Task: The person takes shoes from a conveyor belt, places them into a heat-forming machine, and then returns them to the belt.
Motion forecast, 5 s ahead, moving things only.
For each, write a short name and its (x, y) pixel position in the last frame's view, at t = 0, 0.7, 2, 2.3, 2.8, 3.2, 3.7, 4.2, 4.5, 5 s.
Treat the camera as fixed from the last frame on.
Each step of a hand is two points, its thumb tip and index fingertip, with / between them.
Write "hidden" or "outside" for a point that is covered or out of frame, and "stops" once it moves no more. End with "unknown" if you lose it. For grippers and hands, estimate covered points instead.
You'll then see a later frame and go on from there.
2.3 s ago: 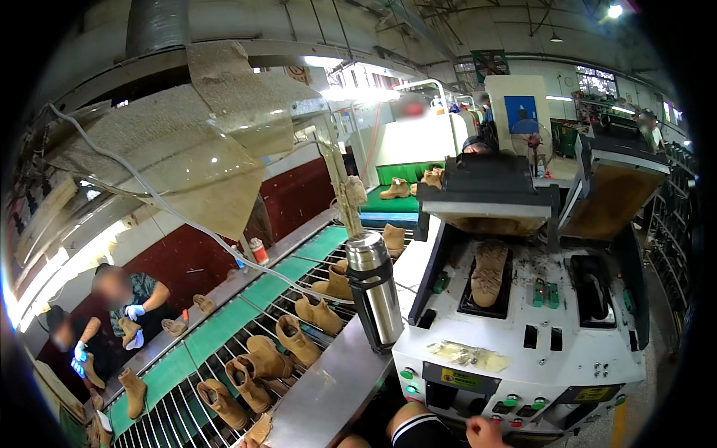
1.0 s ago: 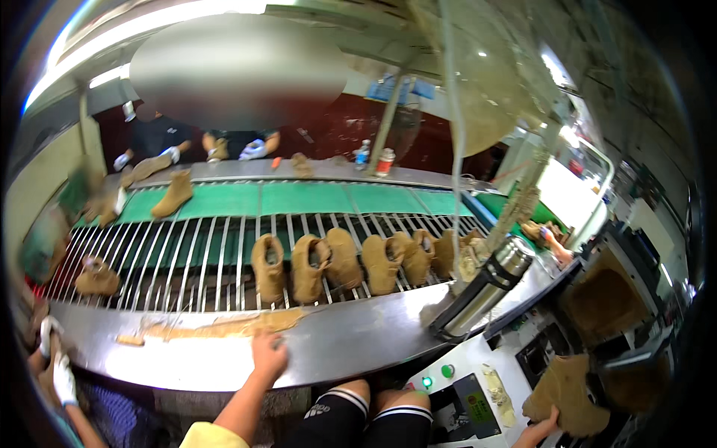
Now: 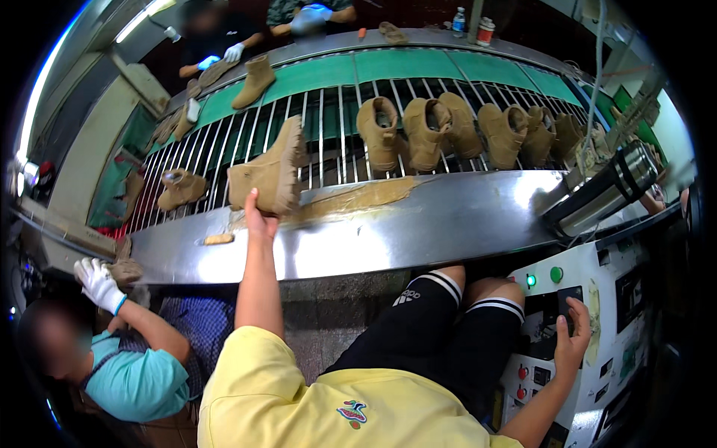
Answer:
tan suede ankle boot: (270, 174) (334, 138) (358, 140) stops
left hand: (254, 189)/(262, 182) (335, 154)/(317, 140) (345, 228)/(341, 227) (345, 229)/(340, 228) (342, 232)/(338, 230) (339, 234)/(336, 233) (342, 233)/(337, 234) (337, 233)/(332, 234) stops
right hand: (562, 317)/(569, 302) (574, 282)/(582, 257) (535, 286)/(539, 275) (528, 297)/(530, 297) (534, 307)/(536, 309) (534, 306)/(536, 308) (531, 309)/(536, 315) (527, 313)/(532, 317) (520, 319)/(524, 319) (511, 348)/(515, 340)

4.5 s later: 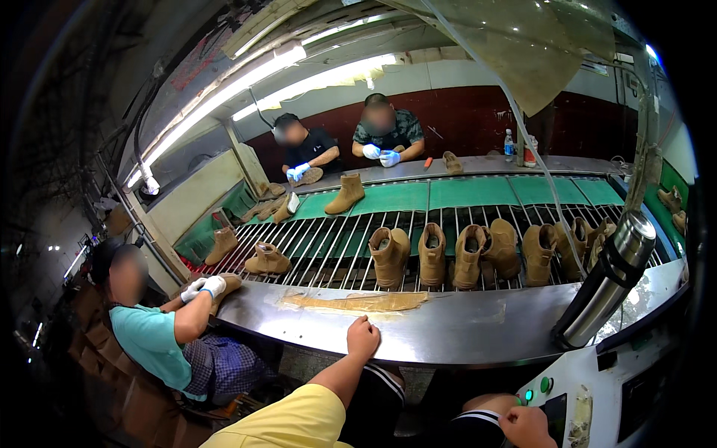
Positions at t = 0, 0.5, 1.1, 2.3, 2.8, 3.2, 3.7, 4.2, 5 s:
right hand: (502, 420)/(509, 423) outside/(499, 445) (489, 445)/(497, 428) stops

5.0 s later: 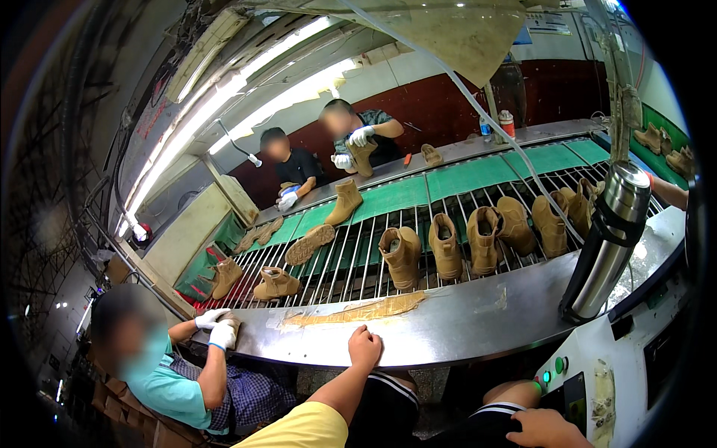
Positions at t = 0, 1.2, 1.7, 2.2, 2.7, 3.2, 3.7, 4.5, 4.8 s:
tan suede ankle boot: (310, 244) (310, 244) (310, 244) (316, 238) (329, 246) (319, 297) (362, 396) outside outside
left hand: (373, 335)/(371, 339) (381, 341)/(379, 344) (340, 273)/(338, 273) (311, 256)/(296, 250) (323, 249)/(316, 258) (295, 310)/(307, 309) (331, 405)/(344, 397) outside outside
right hand: (510, 437)/(517, 418) (514, 401)/(520, 390) (366, 324)/(373, 325) (355, 330)/(362, 332) (349, 330)/(356, 333) (350, 334)/(355, 318) (382, 399)/(336, 370) outside unknown

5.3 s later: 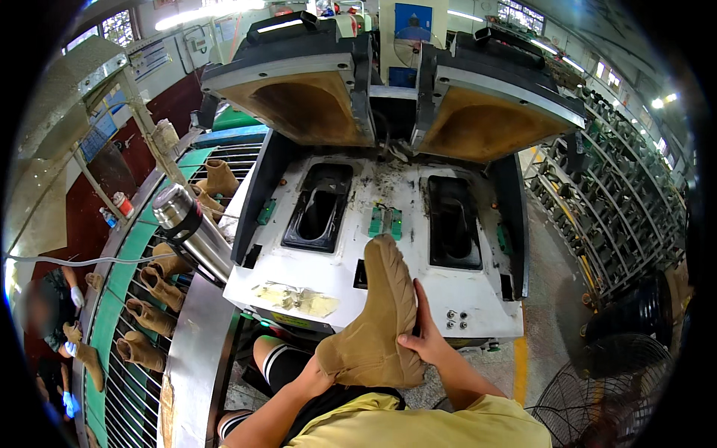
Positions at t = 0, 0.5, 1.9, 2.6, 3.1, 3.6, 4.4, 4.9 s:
tan suede ankle boot: (375, 323) (481, 225) (462, 212) hidden hidden hidden hidden hidden
tan suede ankle boot: outside outside outside outside outside outside outside (152, 433)
left hand: (348, 363)/(355, 341) (258, 342)/(263, 346) (385, 351)/(384, 353) outside outside outside outside outside/(187, 443)
right hand: (396, 340)/(420, 281) (492, 226)/(529, 198) (509, 343)/(500, 351) (230, 387)/(236, 383) (182, 415)/(186, 410) (182, 417)/(187, 413) (182, 422)/(188, 416) (169, 394)/(174, 402)

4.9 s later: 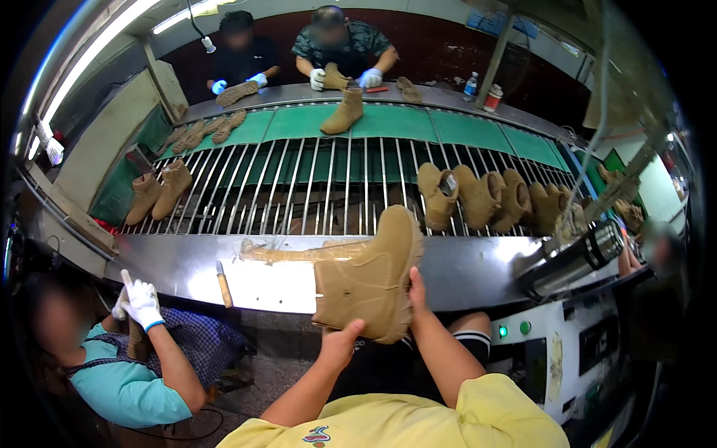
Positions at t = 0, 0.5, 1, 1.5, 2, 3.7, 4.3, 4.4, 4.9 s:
tan suede ankle boot: hidden hidden hidden hidden hidden outside (600, 445) outside outside
tan suede ankle boot: (372, 280) (497, 353) (541, 370) (616, 343) (599, 343) hidden hidden hidden hidden
left hand: (360, 323)/(348, 302) (471, 365)/(490, 331) (461, 322)/(466, 317) (374, 280)/(372, 281) (376, 282)/(373, 284) (398, 272)/(399, 272) (399, 278)/(402, 279) (402, 280)/(404, 281) (446, 334)/(451, 331)
right hand: (409, 268)/(386, 264) (531, 349)/(496, 323) (560, 380)/(565, 362) (631, 330)/(638, 344) (605, 329)/(615, 341) (577, 447)/outside outside outside (545, 441)/(557, 439)

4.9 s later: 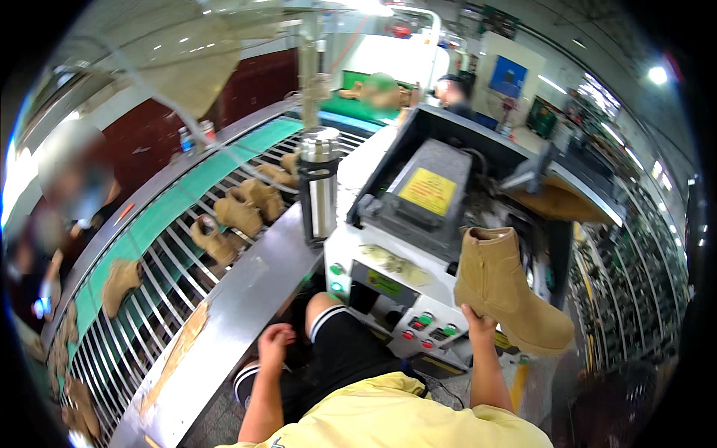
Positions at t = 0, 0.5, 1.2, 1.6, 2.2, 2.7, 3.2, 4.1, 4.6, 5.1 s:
tan suede ankle boot: (506, 291) (226, 312) (179, 266) stops
tan suede ankle boot: (120, 284) (120, 284) (120, 284) (120, 284) (123, 274) (126, 275) (185, 309) (541, 269) (534, 241) (525, 243)
left hand: (286, 332)/(289, 326) (210, 347)/(215, 322) (194, 275)/(178, 274) (186, 296)/(179, 295) (146, 278)/(141, 289) (115, 286)/(114, 295) (145, 322)/(144, 333) (236, 321)/(234, 328) (226, 333)/(227, 341) (230, 329)/(232, 336)
right hand: (463, 308)/(476, 293) (277, 353)/(272, 317) (269, 324)/(271, 323) (232, 295)/(236, 293) (232, 297)/(237, 296) (226, 298)/(231, 297) (230, 334)/(224, 355) (543, 286)/(563, 253) (531, 229)/(547, 215) (518, 240)/(539, 229)

